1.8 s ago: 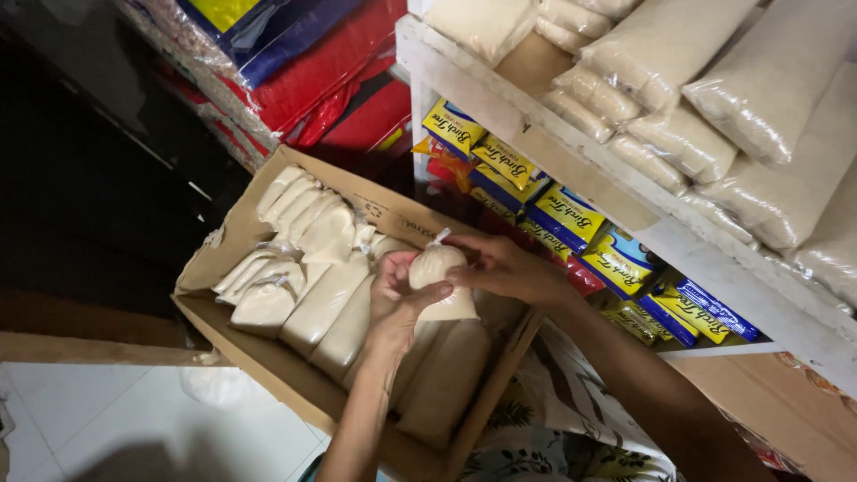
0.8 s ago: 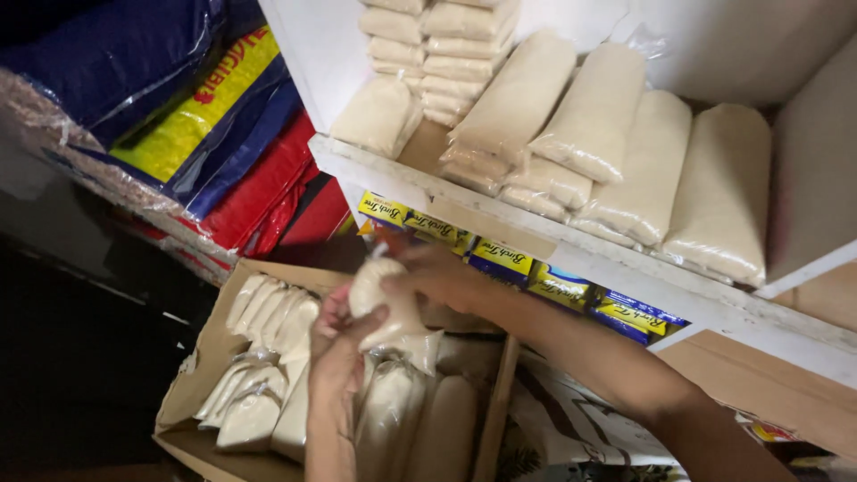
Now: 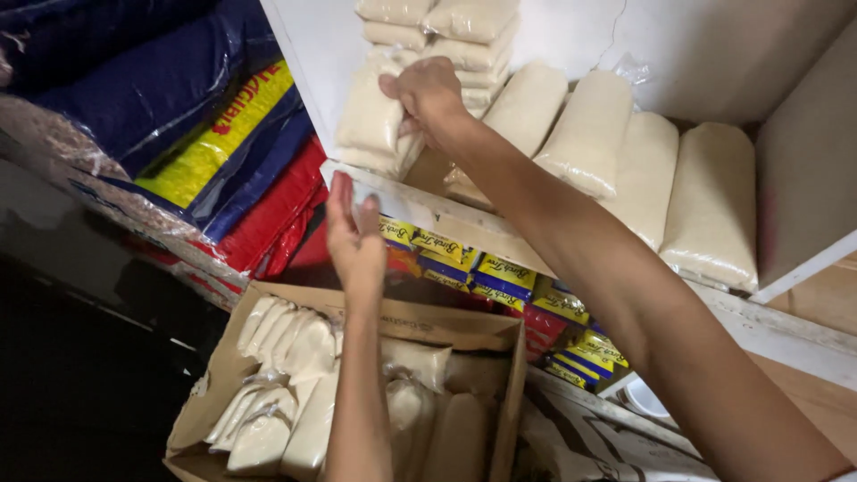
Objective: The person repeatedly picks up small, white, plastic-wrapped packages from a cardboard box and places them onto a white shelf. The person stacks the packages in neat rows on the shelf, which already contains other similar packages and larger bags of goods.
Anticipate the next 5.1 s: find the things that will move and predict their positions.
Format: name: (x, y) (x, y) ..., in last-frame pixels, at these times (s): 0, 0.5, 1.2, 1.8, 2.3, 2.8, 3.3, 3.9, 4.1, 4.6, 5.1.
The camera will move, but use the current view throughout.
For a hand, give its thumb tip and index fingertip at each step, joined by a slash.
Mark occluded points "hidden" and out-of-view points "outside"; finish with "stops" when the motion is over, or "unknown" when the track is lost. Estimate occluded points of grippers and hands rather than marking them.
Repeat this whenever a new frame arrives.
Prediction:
small white plastic-wrapped packet: (372, 110) (373, 126) (370, 132) (364, 131) hidden hidden hidden hidden hidden hidden hidden
small white plastic-wrapped packet: (260, 443) (260, 443) (260, 443) (260, 443) (260, 443) (260, 443) (252, 443) (327, 393) (342, 384) (358, 391) (374, 405)
left hand: (371, 197)/(338, 173) (392, 177)/(352, 147) (391, 178)/(353, 152) (411, 231)/(384, 201) (397, 342)/(387, 318) (294, 405)/(259, 398) (279, 436)/(240, 436) (306, 390)/(297, 381) (304, 375)/(313, 364) (356, 378)/(343, 359) (373, 400)/(365, 375)
right hand: (378, 74)/(394, 83) (390, 97)/(406, 93) (348, 127)/(363, 106) (363, 138)/(358, 97) (353, 220)/(350, 187) (344, 413)/(324, 385) (363, 422)/(345, 405) (351, 399)/(344, 376) (355, 395)/(349, 385) (351, 368)/(344, 334) (362, 348)/(354, 363)

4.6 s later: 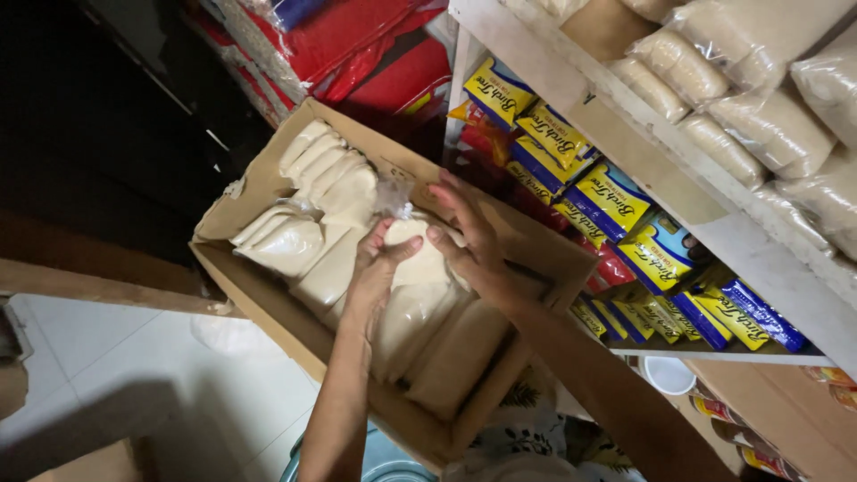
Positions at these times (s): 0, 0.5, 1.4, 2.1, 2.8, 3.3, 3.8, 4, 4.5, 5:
small white plastic-wrapped packet: (416, 254) (422, 273) (420, 254) (440, 229) (481, 98) outside outside outside outside outside
left hand: (420, 241)/(409, 217) (430, 269)/(426, 242) (407, 230)/(403, 213) (433, 237)/(431, 216) (445, 144)/(443, 118) outside outside outside outside outside
right hand: (429, 230)/(432, 191) (436, 214)/(418, 226) (418, 242)/(421, 206) (446, 217)/(443, 190) (508, 77)/(525, 38) outside outside outside outside outside

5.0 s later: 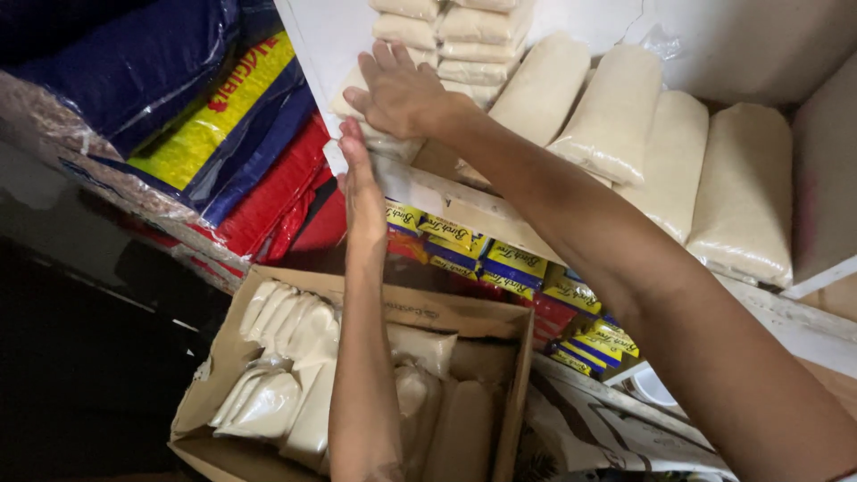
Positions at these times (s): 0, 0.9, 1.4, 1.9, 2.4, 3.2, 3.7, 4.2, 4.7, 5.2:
small white plastic-wrapped packet: (265, 406) (265, 406) (265, 406) (251, 407) (258, 404) (341, 359) (344, 345) (343, 355) (356, 348) (368, 349)
left hand: (352, 143)/(348, 119) (351, 147)/(351, 121) (385, 258)/(363, 231) (296, 375)/(246, 380) (287, 385)/(258, 388) (342, 352)/(317, 332) (351, 353)/(334, 331) (342, 347)/(282, 320) (345, 338)/(340, 319) (332, 334)/(348, 314)
right hand: (346, 96)/(363, 57) (349, 89)/(368, 73) (342, 189)/(350, 181) (367, 340)/(385, 342) (355, 399)/(372, 395) (358, 371)/(352, 339) (367, 355)/(361, 325) (368, 357)/(357, 334) (374, 323)/(380, 287) (389, 302)/(356, 306)

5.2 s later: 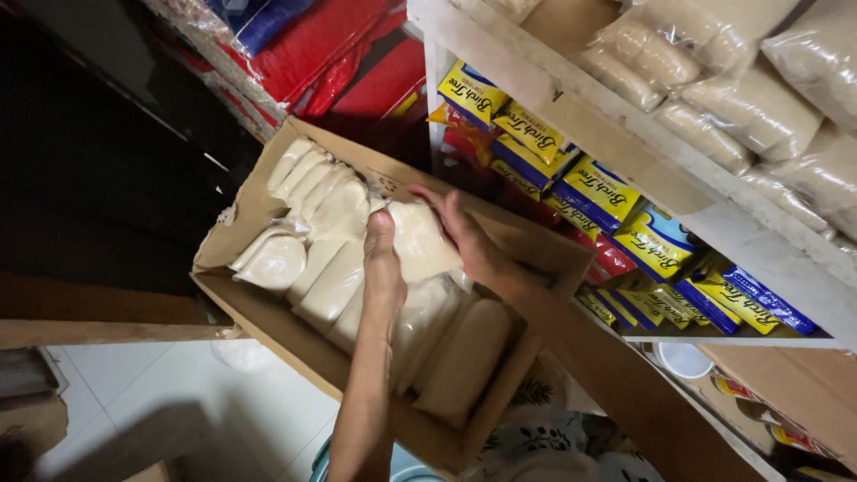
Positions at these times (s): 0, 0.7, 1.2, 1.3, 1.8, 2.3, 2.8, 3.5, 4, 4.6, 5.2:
small white plastic-wrapped packet: (420, 241) (421, 240) (434, 224) (433, 227) (424, 231) (422, 229) (429, 230) (472, 180) outside outside outside
left hand: (379, 216)/(395, 200) (408, 215)/(396, 207) (446, 236)/(413, 205) (453, 240)/(422, 198) (441, 236)/(421, 209) (433, 229)/(420, 208) (428, 234)/(415, 217) (429, 211)/(409, 168) outside outside outside
right hand: (449, 199)/(408, 194) (427, 214)/(426, 201) (436, 203)/(431, 188) (433, 207)/(435, 190) (449, 198)/(444, 186) (456, 192)/(445, 184) (454, 203)/(450, 185) (470, 160)/(481, 132) outside outside outside

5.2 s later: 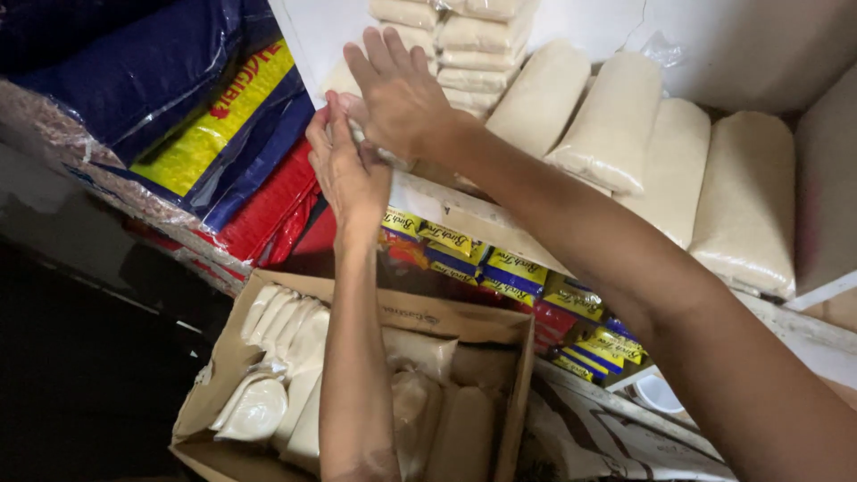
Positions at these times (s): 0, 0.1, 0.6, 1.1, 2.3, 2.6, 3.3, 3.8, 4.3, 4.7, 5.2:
small white plastic-wrapped packet: (254, 410) (254, 410) (254, 410) (254, 410) (261, 424) (268, 421) (352, 360) (350, 364) (359, 356) stops
left hand: (366, 154)/(329, 95) (364, 165)/(329, 110) (368, 273)/(345, 242) (331, 363)/(317, 333) (279, 404)/(251, 408) (290, 407)/(270, 398) (330, 341)/(344, 327) (357, 348)/(351, 331) (377, 351)/(349, 322) (384, 352)/(357, 324) (373, 347)/(364, 330)
right hand: (342, 91)/(352, 41) (336, 70)/(356, 47) (334, 136)/(347, 150) (322, 218)/(316, 193) (375, 394)/(357, 375) (375, 396)/(360, 376) (364, 357)/(363, 326) (368, 376)/(355, 316) (382, 373)/(366, 340) (376, 364)/(364, 320) (377, 365)/(367, 322)

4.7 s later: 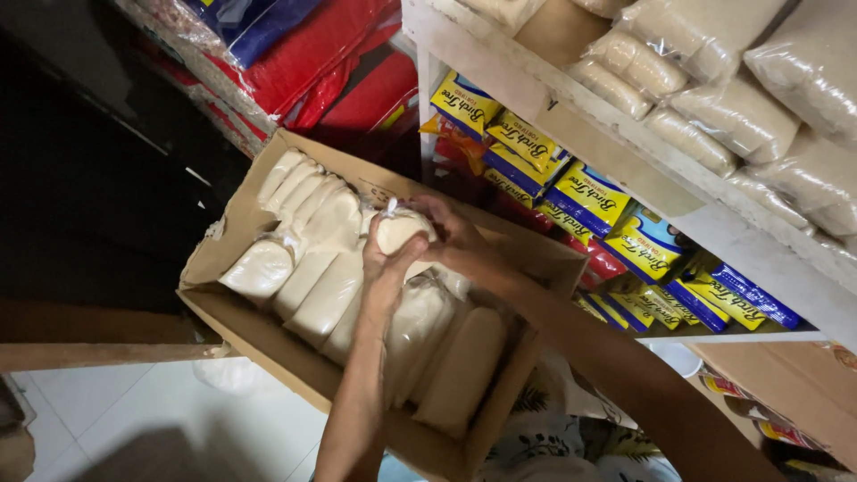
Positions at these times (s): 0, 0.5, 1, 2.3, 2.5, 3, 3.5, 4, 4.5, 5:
small white plastic-wrapped packet: (404, 237) (405, 238) (428, 249) (449, 191) (446, 95) outside outside outside outside outside
left hand: (423, 243)/(398, 207) (413, 235)/(404, 215) (431, 250)/(412, 218) (414, 244)/(402, 203) (415, 242)/(410, 203) (407, 249)/(414, 216) (414, 219)/(438, 203) outside outside outside
right hand: (413, 252)/(409, 204) (414, 254)/(410, 207) (421, 243)/(418, 219) (461, 189)/(449, 145) (459, 92)/(442, 77) outside outside outside outside outside

